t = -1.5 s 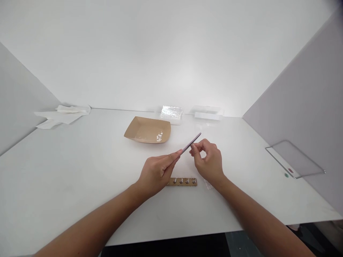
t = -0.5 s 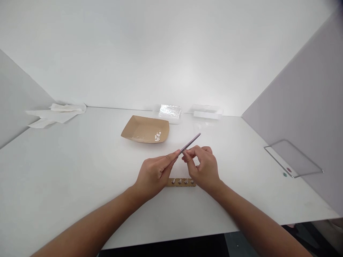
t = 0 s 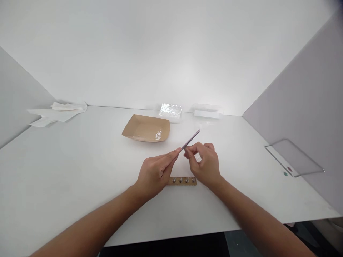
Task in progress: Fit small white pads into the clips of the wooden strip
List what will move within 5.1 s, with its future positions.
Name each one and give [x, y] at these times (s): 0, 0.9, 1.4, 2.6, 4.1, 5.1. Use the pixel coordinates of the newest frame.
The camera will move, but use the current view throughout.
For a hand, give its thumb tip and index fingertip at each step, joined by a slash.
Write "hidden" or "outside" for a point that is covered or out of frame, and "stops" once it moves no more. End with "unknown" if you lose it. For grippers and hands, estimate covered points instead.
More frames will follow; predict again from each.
small translucent white nail tip: [185, 148] [187, 145] [185, 148] [189, 142] [183, 148] [187, 145]

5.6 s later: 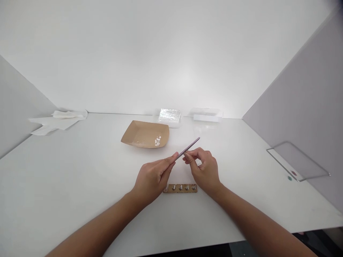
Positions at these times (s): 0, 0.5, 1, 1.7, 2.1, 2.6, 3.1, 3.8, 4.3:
black nail file: [185, 150] [175, 153] [174, 156] stops
small translucent white nail tip: [185, 153] [184, 159] [183, 159] [181, 162] [180, 164] [180, 168] [180, 169] [171, 163] hidden
left hand: [171, 165]/[178, 155] [167, 160]/[169, 156] [163, 161]/[176, 153] [173, 162]/[177, 163] [179, 166]/[182, 165] [181, 169]/[181, 169] [181, 172]/[176, 173] [169, 166]/[168, 169] [165, 182]/[167, 180]
right hand: [187, 154]/[186, 158] [188, 154]/[191, 158] [185, 156]/[188, 160] [186, 162]/[187, 167] [188, 163]/[185, 168] [184, 167]/[186, 174] [177, 178]/[180, 166] [177, 188]/[180, 177] [171, 195]/[176, 183]

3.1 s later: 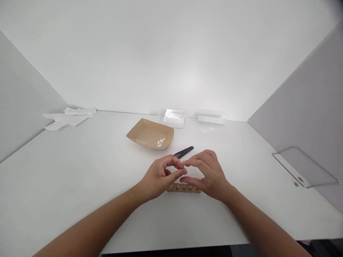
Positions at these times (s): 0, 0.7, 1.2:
small translucent white nail tip: [185, 168] [176, 162] hidden
left hand: [186, 171]/[181, 172] [174, 165]/[174, 167] [170, 180]/[172, 178]
right hand: [182, 177]/[185, 165] [182, 187]/[184, 176] [175, 194]/[180, 182]

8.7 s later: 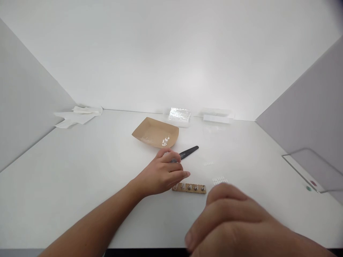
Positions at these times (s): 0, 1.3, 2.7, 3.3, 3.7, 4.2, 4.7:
left hand: [183, 174]/[188, 177] [179, 201]/[182, 184] [173, 194]/[176, 187] [175, 199]/[175, 185] [174, 195]/[175, 187] [174, 194]/[175, 187] [174, 197]/[176, 186]

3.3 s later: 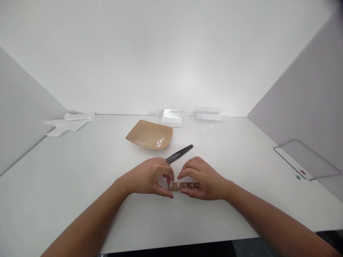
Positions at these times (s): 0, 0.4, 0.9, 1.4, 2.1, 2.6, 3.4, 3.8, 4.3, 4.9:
left hand: [172, 199]/[171, 186] [170, 196]/[170, 188] [171, 195]/[171, 187] [170, 198]/[172, 187] [178, 179]/[178, 183] [163, 159]/[178, 148] [167, 159]/[171, 158] [167, 159]/[172, 158] [168, 161]/[167, 159] [168, 161]/[168, 162]
right hand: [182, 192]/[180, 181] [182, 190]/[181, 188] [181, 190]/[180, 187] [183, 189]/[177, 188] [211, 144]/[204, 145] [201, 154]/[198, 151] [202, 156]/[202, 160] [204, 156]/[205, 160] [195, 154]/[194, 154] [193, 155]/[196, 159]

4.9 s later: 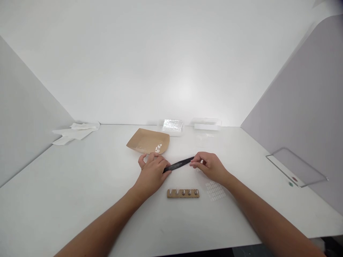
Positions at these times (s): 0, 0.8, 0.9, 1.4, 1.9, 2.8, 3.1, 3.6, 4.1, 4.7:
small translucent white nail tip: [191, 163] [192, 159] [191, 159] [192, 158] [191, 160] [195, 152] [194, 152] [192, 155] [190, 158] [193, 155]
left hand: [168, 169]/[168, 169] [177, 165]/[179, 165] [177, 164]/[179, 165] [175, 164]/[177, 165] [175, 167]/[179, 166] [175, 167]/[180, 165] [175, 166]/[180, 164] [175, 166]/[180, 164] [176, 168]/[180, 165] [174, 164]/[175, 162]
right hand: [191, 162]/[194, 166] [194, 158]/[197, 164] [193, 159]/[196, 164] [195, 158]/[198, 164] [194, 159]/[199, 168] [195, 156]/[200, 165] [195, 155]/[199, 164] [194, 156]/[199, 165] [193, 157]/[197, 166] [195, 155]/[199, 163]

